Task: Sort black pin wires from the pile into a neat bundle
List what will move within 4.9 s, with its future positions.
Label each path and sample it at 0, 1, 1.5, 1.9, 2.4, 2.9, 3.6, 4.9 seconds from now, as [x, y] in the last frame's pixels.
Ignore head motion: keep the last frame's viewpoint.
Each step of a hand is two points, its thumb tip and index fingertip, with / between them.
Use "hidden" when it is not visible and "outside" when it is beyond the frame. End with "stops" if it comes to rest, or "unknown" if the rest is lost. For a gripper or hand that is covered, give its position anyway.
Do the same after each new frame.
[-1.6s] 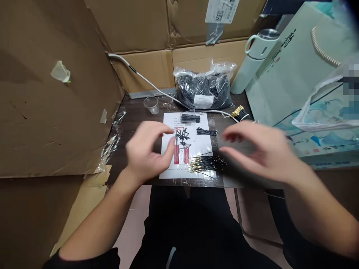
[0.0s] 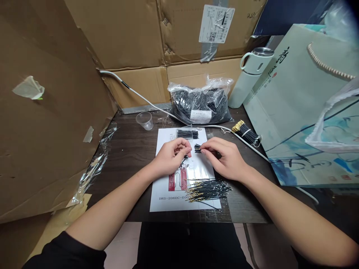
left hand: [192, 148]/[190, 150] [196, 151]/[193, 150] [198, 153]/[195, 152] [199, 154]/[196, 154] [197, 156]/[196, 150] [195, 154]/[196, 153] stops

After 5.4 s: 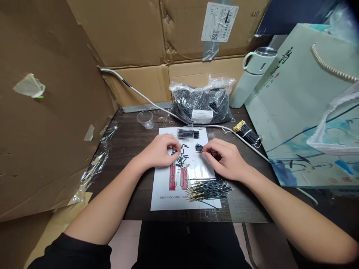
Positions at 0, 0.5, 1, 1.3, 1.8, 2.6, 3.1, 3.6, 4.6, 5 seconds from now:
small black sleeve: hidden hidden hidden [183, 162] [192, 155] [195, 155] [197, 156] [197, 155] hidden hidden
left hand: [178, 153]/[181, 154] [181, 164]/[186, 165] [179, 164]/[181, 167] [182, 163]/[184, 166] [191, 156]/[190, 158] [195, 156]/[194, 157] [196, 157]/[195, 158] [198, 159]/[196, 155] [188, 155]/[188, 158] [186, 157]/[188, 160]

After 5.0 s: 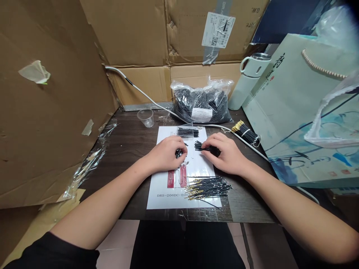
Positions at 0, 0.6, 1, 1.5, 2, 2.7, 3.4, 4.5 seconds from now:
black wire with gold pin: hidden hidden [197, 171] [198, 150] [200, 147] [202, 162] [200, 148] [200, 151]
left hand: [185, 154]/[187, 157] [186, 153]/[184, 156] [187, 150]/[187, 153] [193, 147]/[196, 145] [193, 145]/[194, 143] [194, 147]/[195, 145] [197, 149]/[196, 147] [196, 152]/[197, 152]
right hand: [204, 152]/[203, 151] [203, 175]/[203, 179] [199, 171]/[203, 175] [204, 153]/[199, 153] [206, 151]/[203, 153] [209, 165]/[204, 164] [205, 148]/[204, 150] [203, 152]/[201, 154]

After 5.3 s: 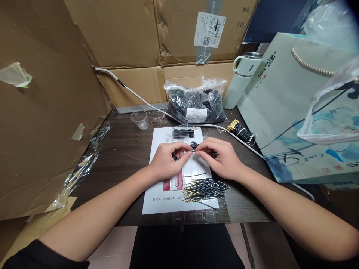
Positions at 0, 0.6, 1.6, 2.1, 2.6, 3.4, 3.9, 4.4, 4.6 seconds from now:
black wire with gold pin: hidden hidden [195, 175] [195, 175] [195, 175] [190, 165] [197, 144] stops
left hand: [191, 154]/[193, 152] [191, 154]/[193, 152] [174, 148]/[177, 146] [173, 148]/[177, 146] [174, 148]/[178, 145] [180, 148]/[181, 150] [182, 142]/[182, 144] [184, 143]/[184, 146] [185, 145]/[186, 147]

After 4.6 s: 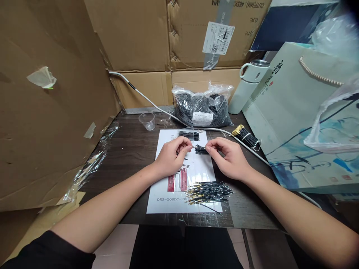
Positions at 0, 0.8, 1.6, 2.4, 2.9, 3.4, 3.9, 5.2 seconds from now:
black wire with gold pin: hidden hidden hidden hidden [200, 179] [196, 165] [203, 147] [203, 147]
small black sleeve: hidden hidden hidden hidden hidden [185, 147] [191, 146] [193, 147]
left hand: [191, 147]/[191, 149] [193, 149]/[193, 151] [180, 148]/[181, 148] [181, 148]/[181, 150] [182, 147]/[184, 148] [184, 147]/[185, 150] [190, 146]/[191, 147] [192, 148]/[193, 150]
right hand: [208, 148]/[206, 151] [206, 150]/[206, 154] [208, 145]/[206, 148] [205, 170]/[204, 170] [204, 179]/[207, 184] [202, 166]/[200, 168] [209, 147]/[208, 151] [211, 148]/[210, 150]

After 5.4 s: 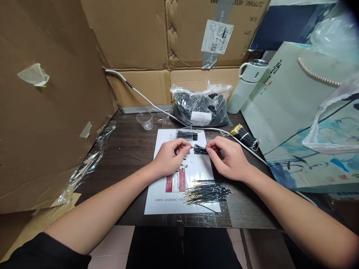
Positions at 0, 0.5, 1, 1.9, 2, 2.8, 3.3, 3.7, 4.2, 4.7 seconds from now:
black wire with gold pin: hidden hidden hidden hidden hidden hidden hidden [202, 177] [201, 177] [200, 158]
left hand: [191, 148]/[192, 150] [192, 149]/[193, 151] [193, 151]/[194, 153] [183, 147]/[187, 147] [182, 148]/[184, 149] [184, 150]/[187, 151] [182, 150]/[185, 150] [183, 149]/[184, 151] [183, 149]/[184, 151] [187, 149]/[189, 151]
right hand: [210, 150]/[208, 152] [209, 149]/[207, 153] [208, 150]/[206, 154] [209, 146]/[208, 149] [209, 145]/[208, 148] [206, 158]/[206, 160] [207, 181]/[206, 185] [202, 178]/[202, 180] [202, 178]/[206, 180] [206, 159]/[204, 162]

